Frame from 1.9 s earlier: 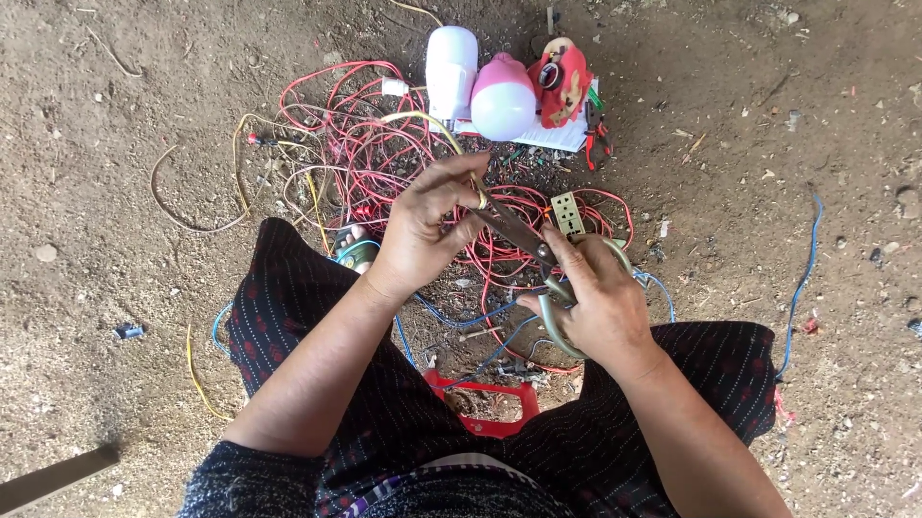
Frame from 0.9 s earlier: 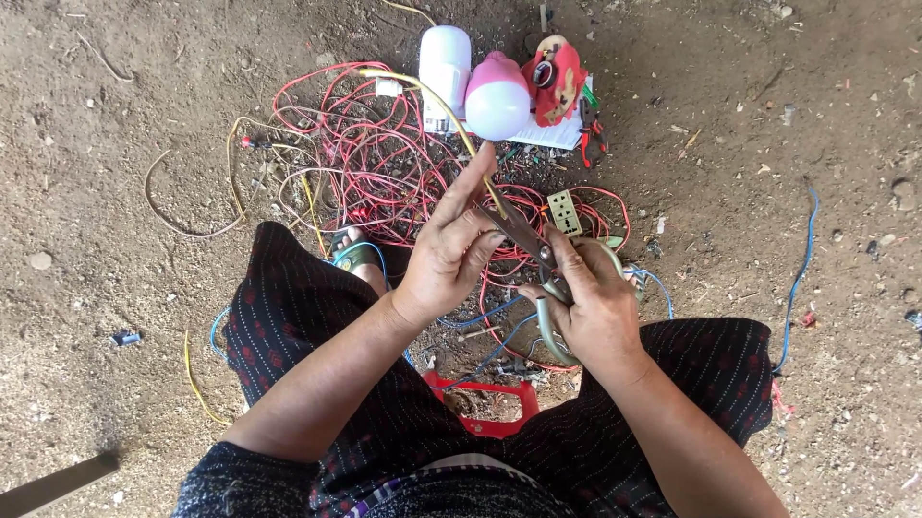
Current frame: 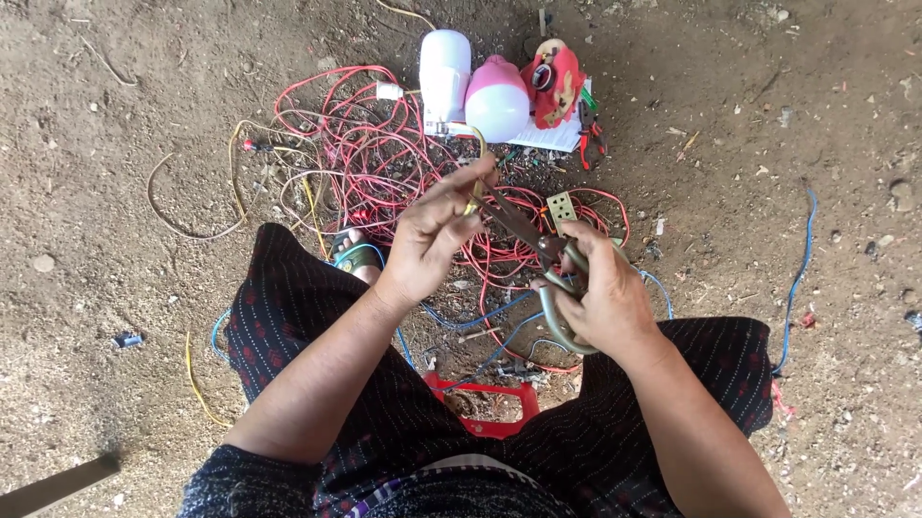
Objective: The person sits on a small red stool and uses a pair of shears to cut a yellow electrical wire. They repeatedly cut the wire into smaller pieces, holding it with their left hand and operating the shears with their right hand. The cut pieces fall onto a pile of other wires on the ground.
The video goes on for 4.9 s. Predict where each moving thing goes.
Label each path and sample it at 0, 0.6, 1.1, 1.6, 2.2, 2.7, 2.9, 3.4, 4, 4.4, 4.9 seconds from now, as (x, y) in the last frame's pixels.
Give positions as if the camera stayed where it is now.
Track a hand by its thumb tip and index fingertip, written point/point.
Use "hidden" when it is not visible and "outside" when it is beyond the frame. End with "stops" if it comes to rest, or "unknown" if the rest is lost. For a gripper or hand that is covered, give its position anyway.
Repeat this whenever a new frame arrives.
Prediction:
metal shears with grey-green handles: (549, 249) (544, 252) (533, 276) (536, 263) (545, 262) (553, 250) (551, 248) (542, 248) (535, 249) (536, 249) (529, 272)
short yellow electrical wire: (481, 145) (464, 142) (436, 110) (433, 128) (481, 154) (472, 190) (478, 224) (477, 196) (502, 191) (505, 196) (496, 222)
left hand: (474, 219)/(479, 232) (464, 215)/(478, 226) (476, 217)/(477, 228) (475, 218)/(476, 229) (460, 198)/(463, 213) (473, 212)/(486, 205) (485, 220)/(494, 221) (464, 215)/(480, 215) (476, 220)/(490, 229) (470, 224)/(482, 242) (470, 244)/(472, 269)
right hand: (548, 283)/(570, 222) (549, 280)/(552, 231) (525, 301)/(538, 262) (529, 293)/(545, 250) (530, 285)/(548, 242) (521, 307)/(571, 222) (522, 307)/(558, 225) (551, 282)/(553, 231) (525, 312)/(543, 228) (527, 301)/(545, 222) (532, 287)/(541, 240)

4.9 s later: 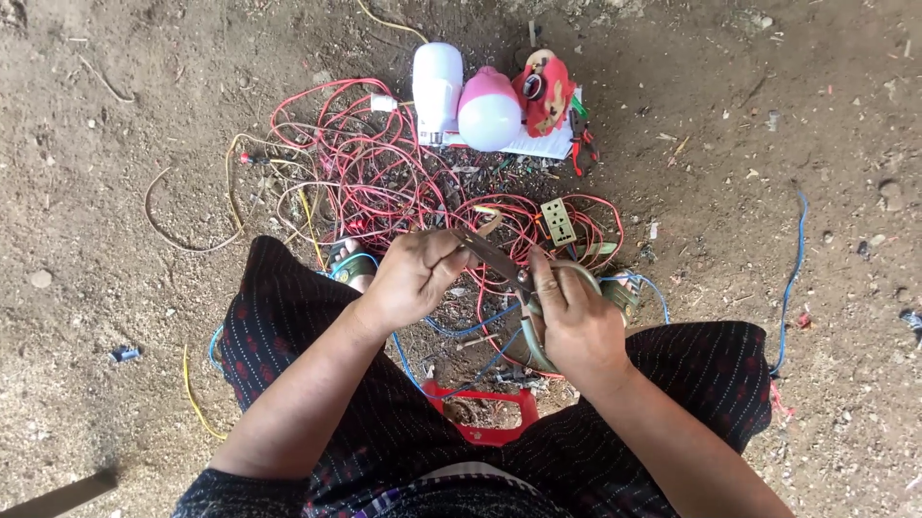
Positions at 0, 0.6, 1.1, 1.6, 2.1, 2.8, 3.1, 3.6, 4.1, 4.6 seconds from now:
metal shears with grey-green handles: (521, 276) (525, 299) (546, 265) (590, 267) (556, 286) (576, 242) (574, 271) (565, 250) (569, 252) (598, 209)
short yellow electrical wire: (486, 227) (471, 231) (494, 209) (515, 251) (506, 280) (526, 254) (524, 268) (528, 254) (505, 286) (493, 78)
left hand: (460, 250)/(463, 274) (460, 253)/(469, 269) (456, 239)/(478, 247) (488, 264)/(484, 286) (486, 273)/(488, 281) (487, 257)/(495, 277) (499, 259)/(499, 269) (504, 241)/(502, 246) (514, 282)/(524, 291) (504, 205)/(513, 202)
right hand: (525, 291)/(532, 244) (523, 321)/(501, 284) (517, 335)/(538, 229) (558, 264)/(575, 226) (533, 303)/(531, 263) (562, 254)/(578, 226) (549, 277)/(556, 238) (550, 281)/(554, 250) (569, 256)/(562, 232) (564, 221)/(590, 186)

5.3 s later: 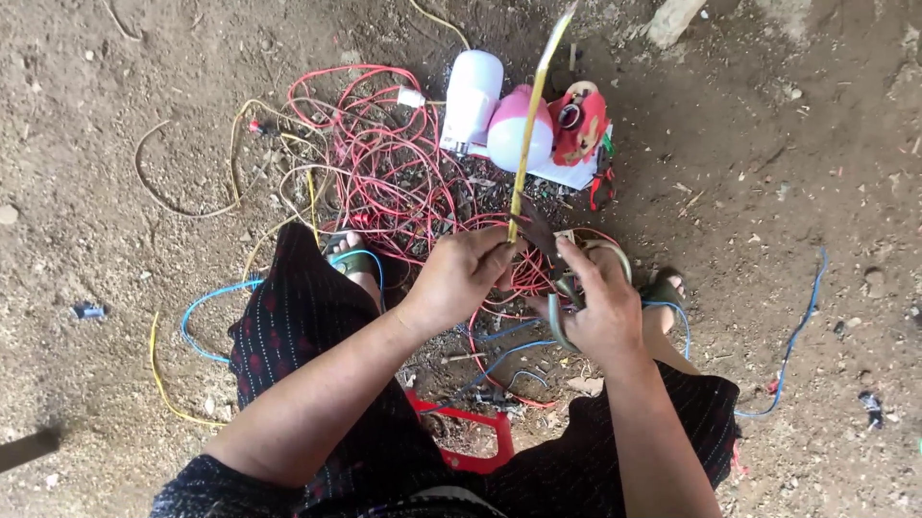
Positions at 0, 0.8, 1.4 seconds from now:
metal shears with grey-green handles: (558, 253) (549, 270) (549, 280)
short yellow electrical wire: (529, 129) (488, 117) (497, 117)
left hand: (510, 255)/(514, 275) (493, 244)/(505, 264) (501, 248)/(511, 243)
right hand: (521, 298)/(566, 232) (533, 303)/(548, 257) (545, 301)/(558, 257)

